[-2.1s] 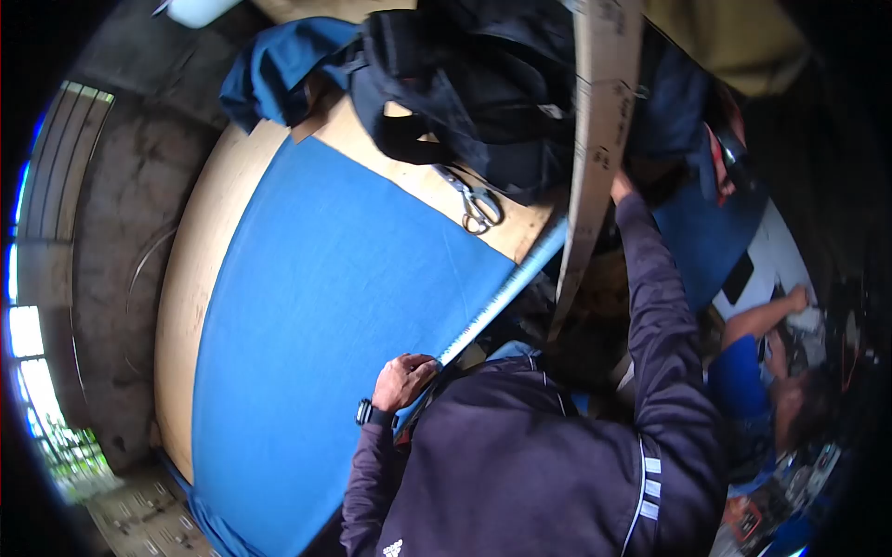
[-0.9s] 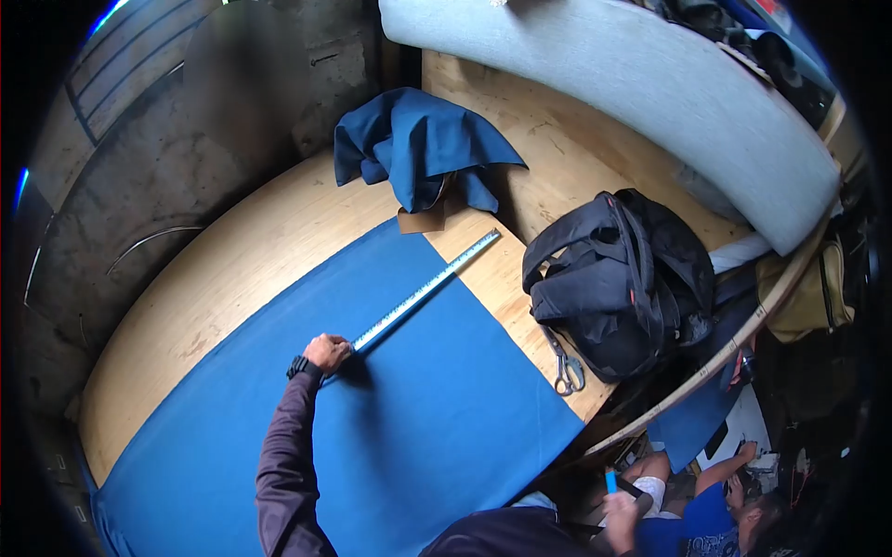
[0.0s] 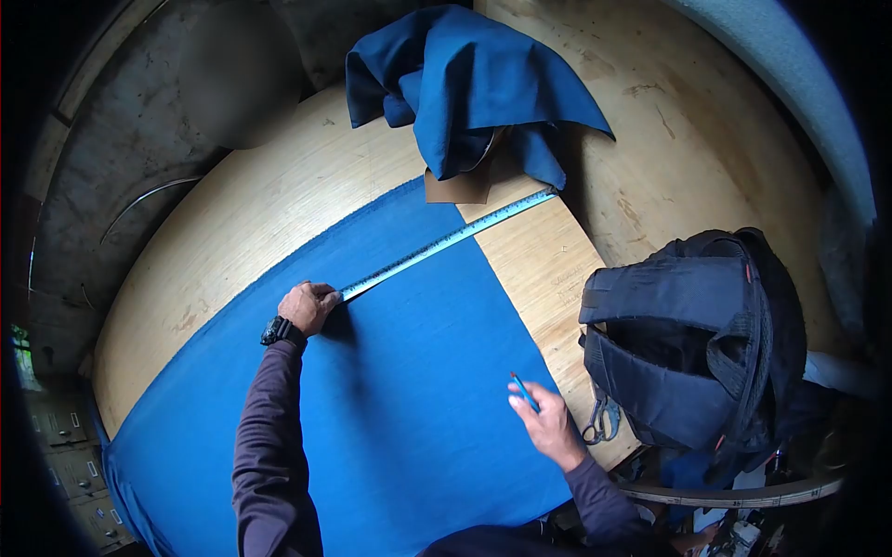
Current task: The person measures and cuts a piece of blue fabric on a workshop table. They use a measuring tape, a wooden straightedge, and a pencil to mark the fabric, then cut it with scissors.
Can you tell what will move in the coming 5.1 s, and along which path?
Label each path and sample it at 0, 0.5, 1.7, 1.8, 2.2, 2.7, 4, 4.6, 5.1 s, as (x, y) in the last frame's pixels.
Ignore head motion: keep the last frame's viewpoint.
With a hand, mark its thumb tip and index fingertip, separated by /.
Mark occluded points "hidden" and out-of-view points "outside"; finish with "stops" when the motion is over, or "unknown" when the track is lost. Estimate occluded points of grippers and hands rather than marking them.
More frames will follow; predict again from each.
yellow and black tape measure: (330, 299) (333, 297) (333, 298) (333, 298) (333, 298) (334, 300) (397, 552) (449, 546) (451, 551)
turquoise pencil: (525, 393) (455, 161) (520, 316) (516, 319) (497, 334) (469, 356) (588, 556) outside (695, 461)
left hand: (336, 296)/(331, 294) (338, 296)/(334, 295) (339, 295)/(334, 295) (339, 296)/(334, 295) (338, 296)/(334, 295) (341, 300)/(337, 300) (409, 553)/(400, 544) (463, 548)/(448, 538) (462, 555)/(458, 545)
right hand: (514, 397)/(514, 389) (455, 171)/(461, 181) (513, 299)/(495, 295) (515, 299)/(492, 301) (483, 326)/(475, 339) (479, 376)/(462, 357) (582, 548)/(579, 543) (620, 553)/(615, 549) (691, 447)/(682, 441)

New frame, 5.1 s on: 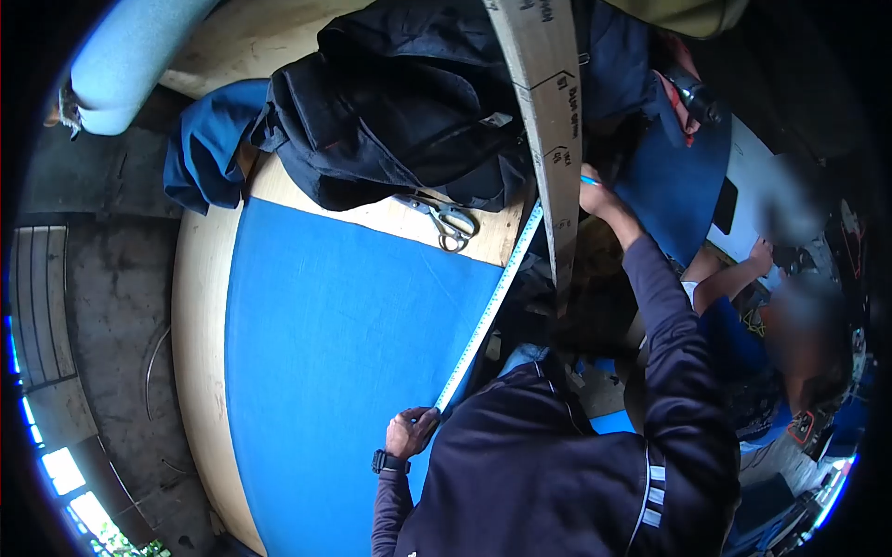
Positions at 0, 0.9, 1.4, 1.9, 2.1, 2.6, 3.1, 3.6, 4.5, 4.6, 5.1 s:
yellow and black tape measure: (426, 419) (434, 392) (436, 396) (449, 393) (447, 393) (447, 392) (448, 390) (473, 311) (486, 273) stops
turquoise pencil: (590, 181) (514, 121) (522, 122) (593, 158) (630, 173) (540, 279) (502, 238) (499, 238) (505, 238) (504, 238) (510, 228)
left hand: (436, 418)/(434, 412) (439, 387)/(441, 386) (441, 388)/(443, 389) (450, 384)/(447, 385) (451, 385)/(447, 385) (450, 385)/(448, 386) (451, 385)/(448, 384) (475, 309)/(470, 309) (487, 267)/(480, 277) stops
right hand: (558, 172)/(555, 177) (500, 150)/(521, 139) (500, 151)/(524, 142) (557, 160)/(554, 163) (595, 154)/(587, 158) (513, 284)/(517, 290) (496, 259)/(507, 261) (495, 260)/(506, 263) (492, 260)/(505, 266) (492, 259)/(504, 265) (501, 251)/(506, 259)

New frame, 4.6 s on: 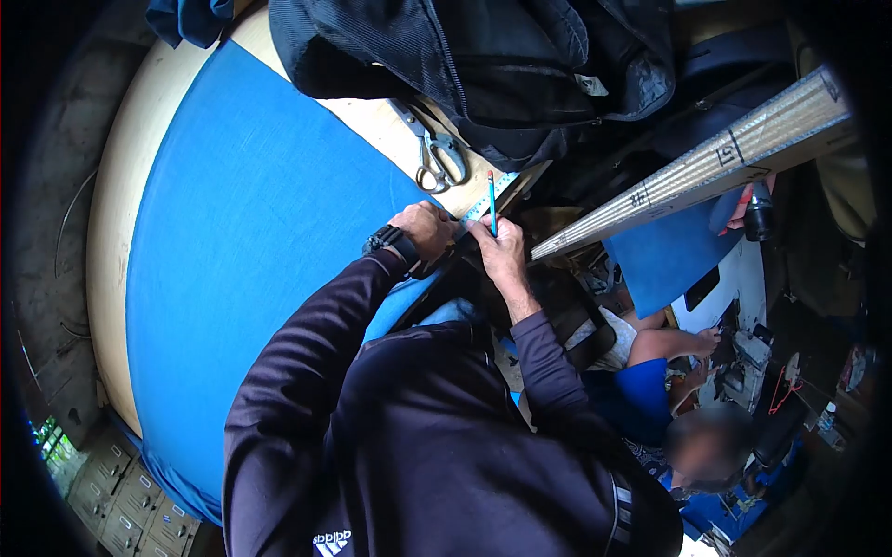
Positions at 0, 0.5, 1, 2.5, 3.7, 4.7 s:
yellow and black tape measure: (454, 230) (454, 226) (355, 280) (241, 69) (239, 78) (238, 77)
turquoise pencil: (492, 205) (503, 196) (452, 267) (273, 16) (263, 29) (260, 35)
left hand: (458, 225)/(445, 230) (456, 224)/(443, 226) (355, 278)/(349, 275) (240, 65)/(237, 70) (234, 77)/(231, 80) (228, 76)/(229, 79)
right hand: (469, 222)/(477, 232) (480, 214)/(481, 224) (441, 278)/(446, 279) (251, 27)/(251, 39) (240, 49)/(248, 52) (238, 52)/(246, 53)

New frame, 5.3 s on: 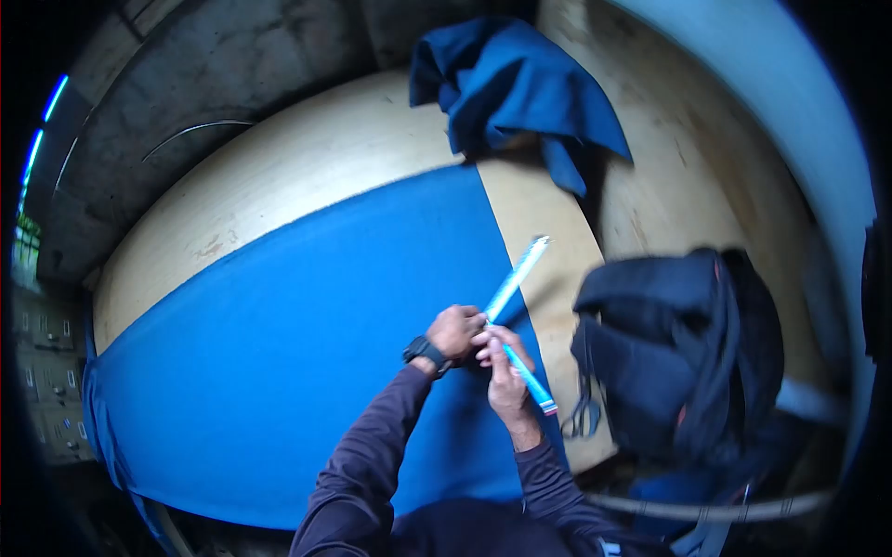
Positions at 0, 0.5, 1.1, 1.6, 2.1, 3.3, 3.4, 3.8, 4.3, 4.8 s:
yellow and black tape measure: (479, 324) (372, 403) (281, 462) stops
turquoise pencil: (525, 376) (503, 544) (633, 526) (568, 530) (496, 525) (461, 518) (467, 521) (517, 514) (534, 512) (535, 516)
left hand: (480, 318)/(476, 323) (292, 447)/(288, 446) (427, 521)/(425, 502) (454, 518)/(446, 497) (361, 517)/(331, 502) (298, 512)/(270, 503) (312, 516)/(280, 508) (314, 515)/(283, 509) (442, 542)/(450, 513) (495, 528)/(519, 505)
right hand: (495, 342)/(487, 330) (492, 524)/(492, 521) (626, 517)/(659, 507) (585, 504)/(602, 496) (474, 515)/(474, 503) (445, 501)/(449, 489) (450, 502)/(456, 490) (502, 497)/(520, 486) (526, 500)/(537, 487) (529, 500)/(542, 487)

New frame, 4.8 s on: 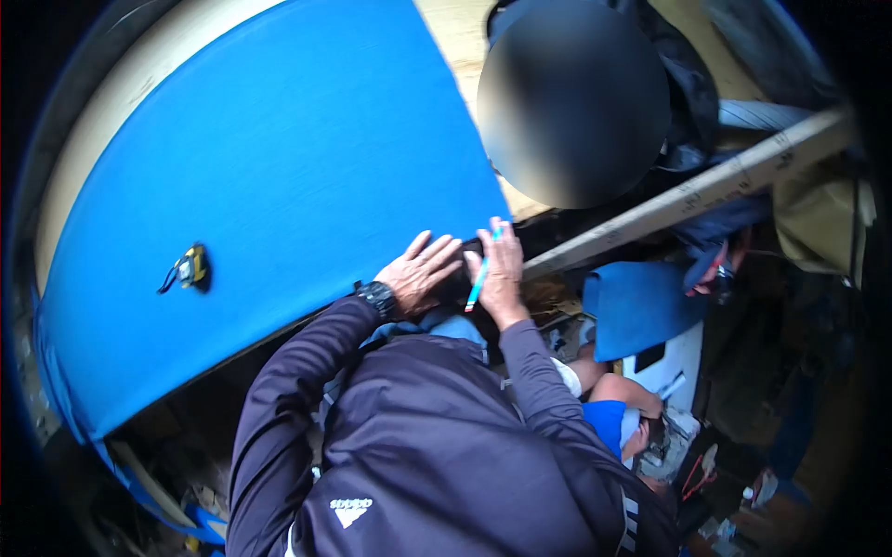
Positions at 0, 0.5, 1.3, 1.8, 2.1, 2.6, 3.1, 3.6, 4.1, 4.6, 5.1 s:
turquoise pencil: (481, 276) (485, 264) (241, 366) (162, 398) (141, 422) (122, 436) (117, 444) (115, 448) (139, 441) (176, 451) (245, 484)
large blue fabric sheet: (272, 195) (272, 195) (272, 195) (272, 195) (272, 195) (82, 362) (78, 389) (80, 403) (247, 170) stops
left hand: (436, 303)/(459, 259) (454, 301)/(464, 263) (242, 404)/(222, 395) (229, 465)/(232, 463) (177, 459)/(181, 458) (105, 436)/(108, 436) (101, 432)/(105, 436) (94, 436)/(93, 438) (104, 423)/(95, 416) (122, 404)/(110, 389) (188, 414)/(182, 389)
right hand: (470, 255)/(482, 230) (469, 230)/(473, 210) (222, 356)/(206, 345) (161, 402)/(145, 395) (141, 425)/(128, 419) (123, 437)/(113, 432) (120, 444)/(110, 439) (116, 448)/(107, 441) (138, 434)/(127, 423) (169, 449)/(176, 446) (239, 477)/(242, 477)

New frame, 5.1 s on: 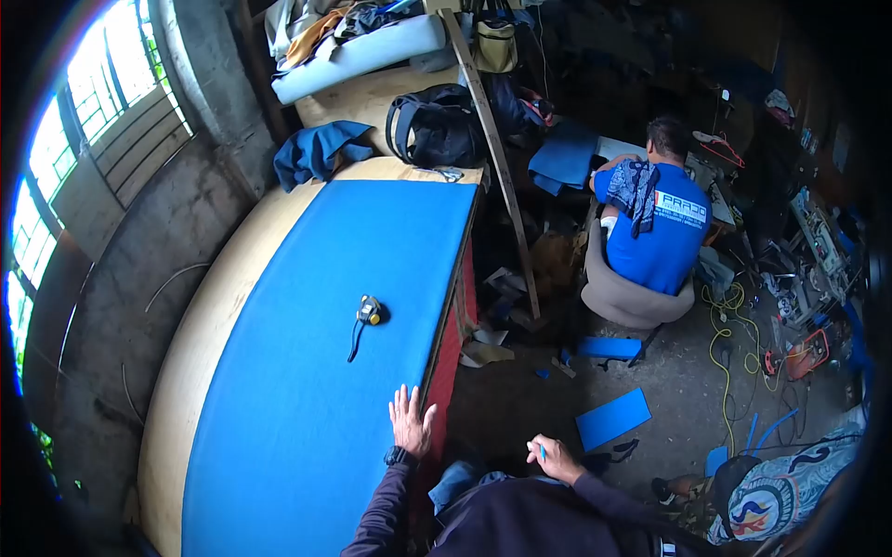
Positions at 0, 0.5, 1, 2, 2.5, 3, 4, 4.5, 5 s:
turquoise pencil: (542, 451) (539, 331) (527, 199) (496, 197) (498, 202) (498, 200) (505, 192) stops
long wooden straightedge: (499, 160) (499, 160) (499, 160) (393, 169) (340, 213) (358, 228) (429, 250) (432, 251) (437, 254)
left hand: (433, 408)/(414, 388) (441, 304)/(429, 294) (434, 244)/(429, 241) (466, 154)/(466, 155) (328, 113)/(331, 125) (310, 160)/(310, 168) (344, 189)/(336, 199) (340, 204)/(322, 207) (331, 214)/(318, 214)
right hand: (529, 445)/(533, 451) (522, 330)/(529, 331) (511, 197)/(524, 191) (485, 208)/(488, 193) (488, 214)/(489, 199) (492, 208)/(491, 198) (498, 198)/(500, 191) stops

